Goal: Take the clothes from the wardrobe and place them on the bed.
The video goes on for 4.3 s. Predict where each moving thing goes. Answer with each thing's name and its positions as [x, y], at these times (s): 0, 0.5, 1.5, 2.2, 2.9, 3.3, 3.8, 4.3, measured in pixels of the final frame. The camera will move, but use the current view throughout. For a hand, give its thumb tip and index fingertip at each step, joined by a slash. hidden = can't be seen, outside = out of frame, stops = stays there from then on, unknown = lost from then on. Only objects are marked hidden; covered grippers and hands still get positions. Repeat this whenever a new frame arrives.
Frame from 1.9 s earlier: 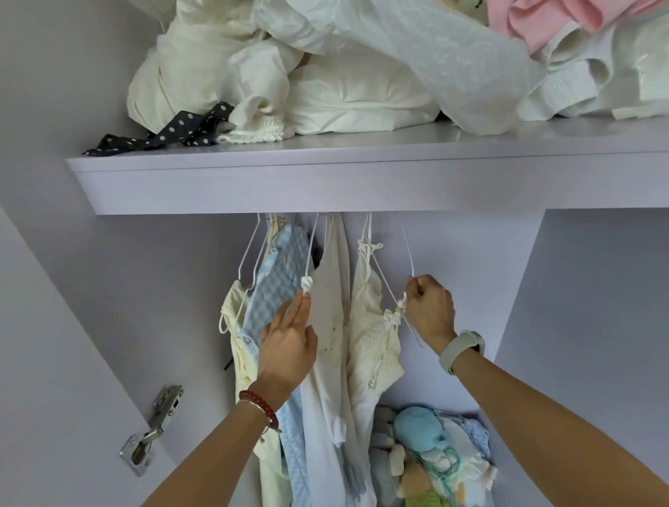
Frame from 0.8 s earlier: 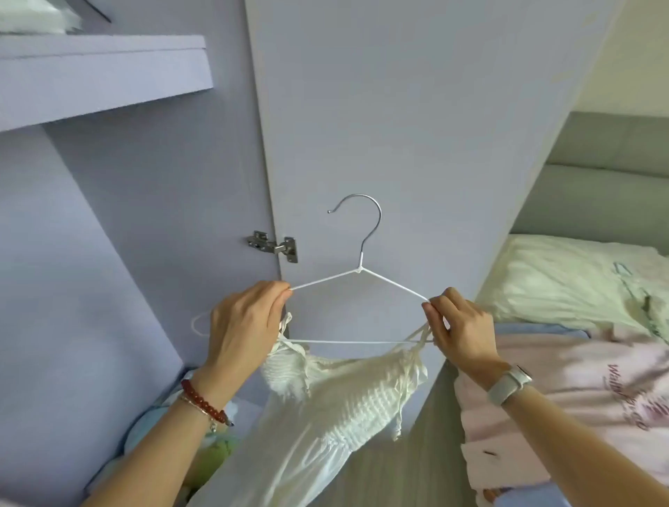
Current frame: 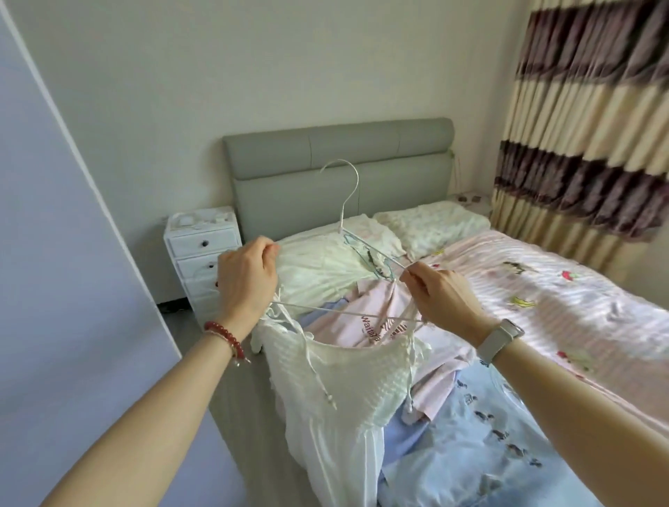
white smocked strap dress on hanger: [340, 408] [304, 331] [326, 227] [321, 268] [316, 272] stops
left hand: [271, 242]/[272, 249] [273, 252]/[245, 229] [328, 211]/[320, 201] [331, 278]/[329, 270] [311, 281]/[308, 274] [250, 407]/[245, 399] outside unknown
right hand: [408, 271]/[412, 280] [341, 194]/[341, 207] [389, 187]/[386, 192] [371, 262]/[380, 258] [339, 277]/[339, 271] [280, 367]/[275, 367] outside unknown

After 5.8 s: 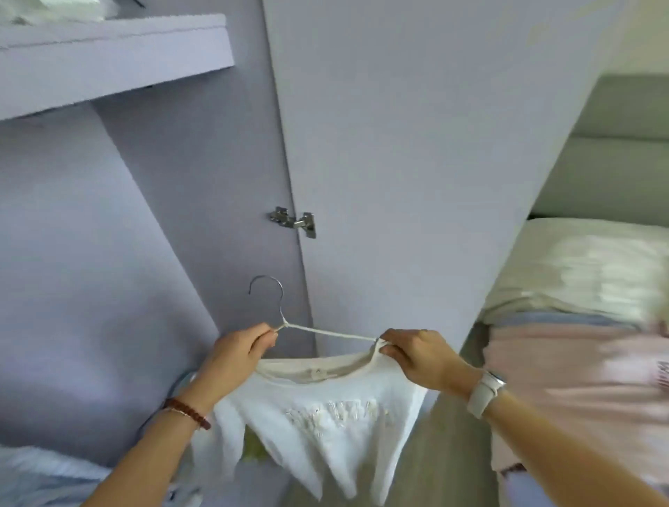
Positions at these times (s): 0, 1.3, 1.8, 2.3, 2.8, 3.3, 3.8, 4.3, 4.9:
white embellished long-sleeve shirt on hanger: [324, 423] [604, 356] outside [631, 407] [623, 378] stops
blue gingham dress on hanger: [47, 476] [47, 476] [47, 476] [47, 476] [47, 476] [47, 476] [47, 476] [47, 476] outside
left hand: [268, 334]/[269, 349] outside outside outside [668, 371]/outside [432, 383]/[422, 374] outside outside outside
right hand: [382, 339]/[377, 335] outside outside outside outside [500, 369]/[486, 353] [216, 418]/[195, 397] outside outside

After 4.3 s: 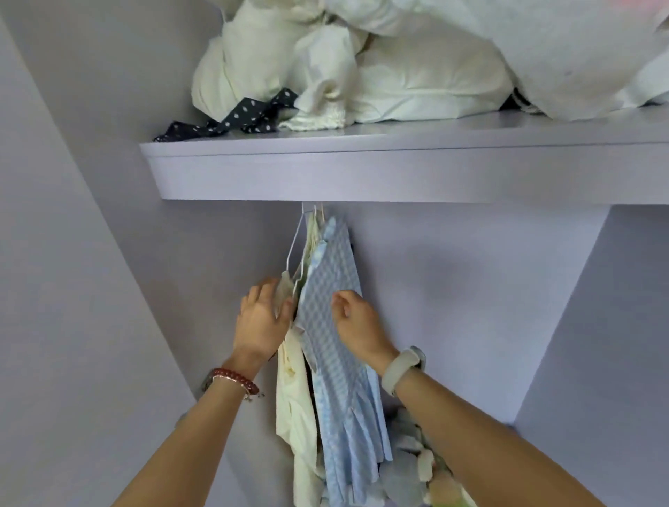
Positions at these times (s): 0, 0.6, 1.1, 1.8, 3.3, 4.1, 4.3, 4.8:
blue gingham dress on hanger: [340, 361] [354, 358] [425, 452] hidden hidden hidden hidden hidden
left hand: [287, 298]/[277, 278] [294, 298]/[295, 281] [412, 343]/[408, 308] unknown
right hand: [333, 299]/[333, 303] [369, 253]/[373, 246] [488, 418]/[493, 420] unknown

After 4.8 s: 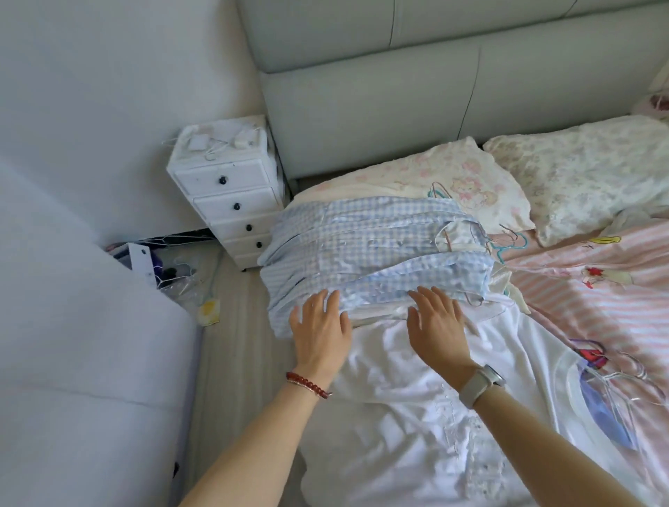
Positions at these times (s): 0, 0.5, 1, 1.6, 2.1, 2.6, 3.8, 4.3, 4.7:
left hand: [343, 307]/[338, 285] outside unknown
right hand: [411, 309]/[411, 290] outside unknown

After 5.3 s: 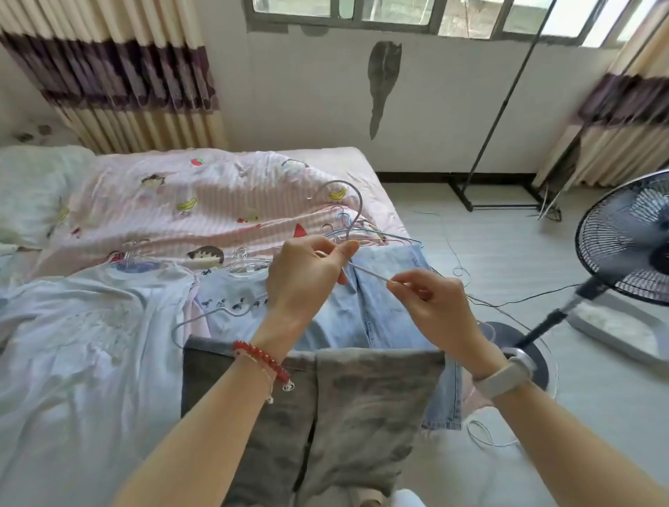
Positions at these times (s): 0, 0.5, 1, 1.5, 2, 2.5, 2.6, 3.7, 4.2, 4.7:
grey camouflage trousers on hanger: [319, 423] [399, 265] [312, 268] stops
left hand: [356, 235]/[348, 264] [394, 117]/[391, 136] [346, 221]/[333, 208] [242, 296]/[223, 280] unknown
right hand: [390, 285]/[391, 287] [423, 144]/[421, 145] [382, 221]/[379, 208] [285, 253]/[272, 242] outside unknown

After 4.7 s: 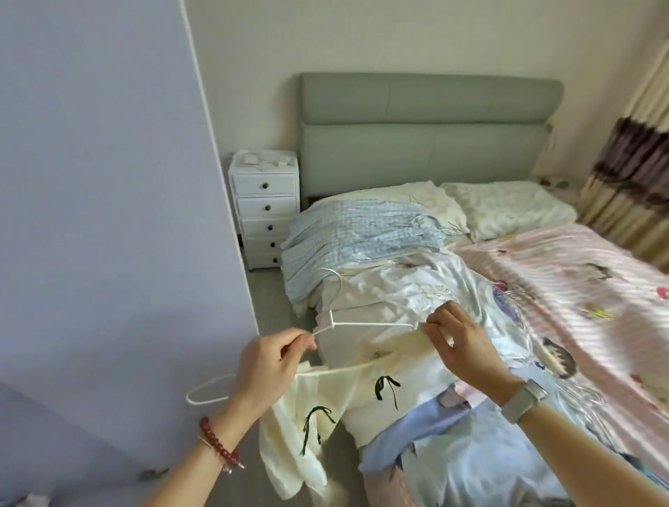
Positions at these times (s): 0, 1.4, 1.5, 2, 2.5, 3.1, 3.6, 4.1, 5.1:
cream dress with black bows on hanger: [334, 402] [374, 219] [371, 227] [405, 253] stops
grey dog-print T-shirt on hanger: [476, 460] [476, 460] [476, 460] [476, 460] [476, 460] [484, 462] [497, 445] [509, 433] [229, 478]
left hand: [308, 335]/[316, 349] [398, 221]/[394, 209] [396, 239]/[393, 228] [406, 258]/[406, 246] [504, 353]/[512, 348] [503, 370]/[508, 356] [537, 356]/[525, 331] [535, 347]/[528, 341] [81, 485]/outside
right hand: [424, 326]/[430, 330] [455, 222]/[449, 226] [457, 234]/[452, 238] [470, 268]/[472, 264] [572, 407]/[574, 402] [606, 439]/[609, 444] [630, 438]/[635, 451] [618, 400]/[625, 408] [260, 383]/[259, 374]

